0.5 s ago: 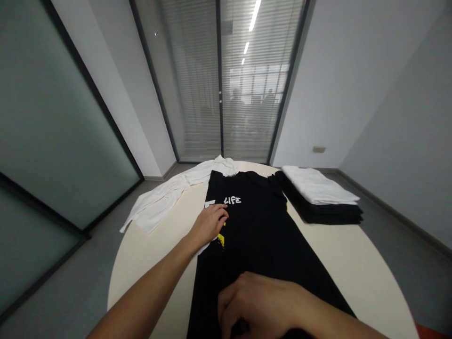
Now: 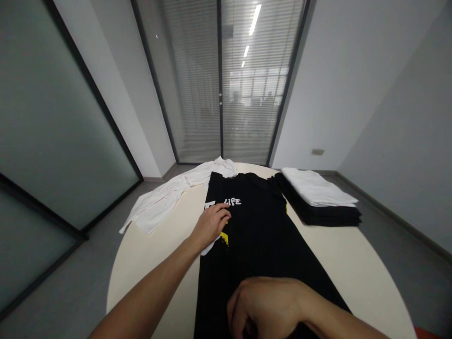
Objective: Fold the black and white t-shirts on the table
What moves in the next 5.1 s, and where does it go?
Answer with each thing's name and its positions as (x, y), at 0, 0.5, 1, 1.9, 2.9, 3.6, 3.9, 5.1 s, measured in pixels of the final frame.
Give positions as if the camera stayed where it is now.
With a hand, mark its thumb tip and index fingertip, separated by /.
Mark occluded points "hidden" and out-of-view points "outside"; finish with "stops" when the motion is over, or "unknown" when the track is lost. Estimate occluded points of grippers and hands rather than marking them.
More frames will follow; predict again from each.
left hand: (228, 219)/(231, 220) (220, 221)/(223, 206) (211, 216)/(211, 202) (218, 225)/(215, 205) (224, 235)/(226, 218) (206, 218)/(206, 213) (204, 215)/(204, 211) (201, 253)/(202, 240)
right hand: outside (235, 323)/(235, 317) (234, 238)/(234, 242) (227, 206)/(226, 205) (230, 210)/(229, 206) (289, 220)/(294, 221) (287, 222)/(291, 224) (265, 284)/(260, 286)

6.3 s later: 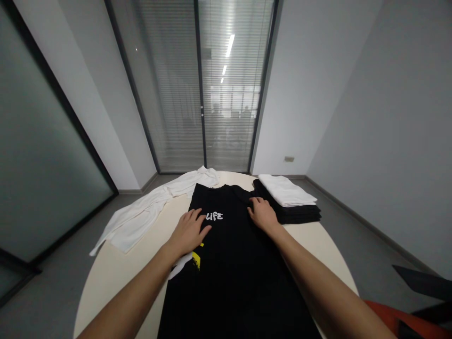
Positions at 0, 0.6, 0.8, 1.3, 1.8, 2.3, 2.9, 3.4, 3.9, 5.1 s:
left hand: (210, 227)/(207, 217) (221, 223)/(216, 211) stops
right hand: (249, 207)/(250, 201) (258, 197)/(257, 196) (258, 196)/(259, 198) (264, 193)/(262, 192) (241, 205)/(237, 201) (247, 204)/(245, 197) (250, 206)/(255, 212) (247, 205)/(253, 211) (242, 210)/(241, 199) (227, 228)/(228, 224)

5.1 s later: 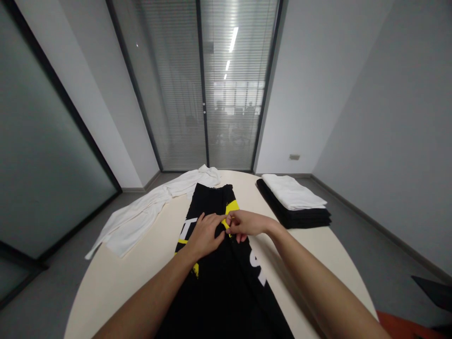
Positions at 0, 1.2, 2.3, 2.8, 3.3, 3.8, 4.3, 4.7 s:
black t-shirt with white and yellow print: (221, 256) (219, 252) (218, 242) (219, 243) (217, 242) (219, 243) (215, 244) (215, 244)
left hand: (222, 232)/(228, 219) (224, 230)/(226, 222) (219, 226)/(225, 218) (220, 226)/(225, 217) (215, 224)/(221, 216) (214, 224)/(222, 217) (193, 199)/(197, 194) (196, 199)/(200, 195)
right hand: (227, 233)/(228, 228) (233, 208)/(232, 207) (231, 182)/(229, 183) (231, 186)/(229, 185) (225, 187)/(221, 186) (228, 185)/(229, 181) (230, 190)/(231, 190) (229, 191)/(223, 188)

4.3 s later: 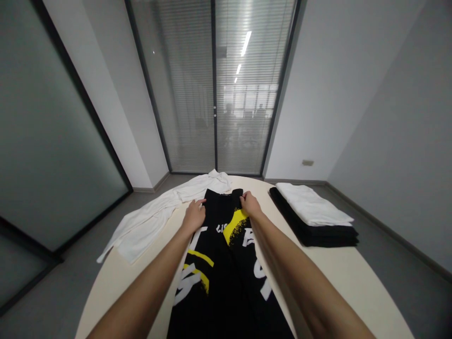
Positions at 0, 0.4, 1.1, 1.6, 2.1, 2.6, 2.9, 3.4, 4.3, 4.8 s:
black t-shirt with white and yellow print: (225, 256) (224, 255) (225, 250) (229, 266) (227, 272) (226, 268) (224, 267) (224, 267) (225, 271) (224, 271)
left hand: (203, 207)/(208, 201) (205, 206)/(210, 202) (212, 201)/(211, 192) (240, 275)/(252, 272) (266, 316)/(273, 318) (259, 337)/(266, 334) outside outside (242, 298)/(246, 302) (219, 267)/(224, 268)
right hand: (241, 198)/(242, 198) (240, 199)/(234, 196) (236, 198)/(233, 190) (248, 231)/(242, 223) (256, 246)/(248, 236) (258, 243)/(248, 239) (258, 244)/(249, 239) (254, 247)/(249, 236) (251, 260)/(243, 248) (250, 269)/(244, 239)

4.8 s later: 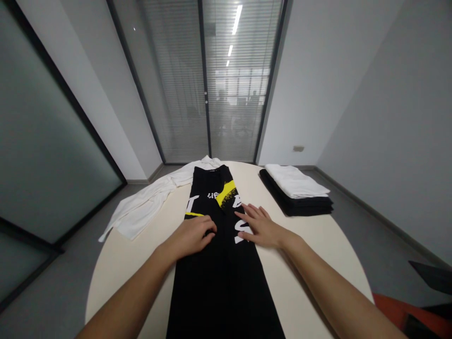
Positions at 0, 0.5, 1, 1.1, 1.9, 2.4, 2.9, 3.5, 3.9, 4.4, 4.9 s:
left hand: (212, 235)/(217, 235) (203, 234)/(208, 238) (204, 242)/(211, 244) (206, 242)/(211, 244) (211, 247)/(214, 248) (213, 246)/(217, 246) (215, 242)/(219, 242) (221, 219)/(223, 207) (220, 217)/(220, 207) (208, 222)/(215, 221) (213, 226)/(215, 209)
right hand: (239, 235)/(235, 213) (234, 231)/(224, 221) (232, 239)/(220, 238) (230, 241)/(223, 242) (234, 256)/(225, 256) (231, 262)/(222, 261) (232, 275)/(224, 274) (229, 275)/(224, 276) (226, 278)/(219, 276) (223, 253)/(215, 227) (219, 259)/(213, 228)

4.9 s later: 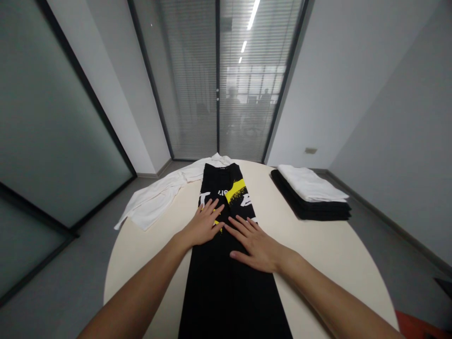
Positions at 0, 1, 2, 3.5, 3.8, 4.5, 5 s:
black t-shirt with white and yellow print: (227, 238) (227, 235) (229, 218) (227, 215) (227, 215) (227, 214) (231, 242)
left hand: (223, 223)/(225, 207) (223, 220)/(223, 206) (232, 241)/(237, 216) (211, 221)/(219, 209) (211, 218)/(218, 208) (211, 216)/(214, 210) (216, 254)/(213, 246)
right hand: (230, 256)/(224, 226) outside (236, 224)/(240, 230) (243, 232)/(240, 216) (249, 220)/(254, 220) (232, 272)/(226, 261) (252, 324)/(244, 333)

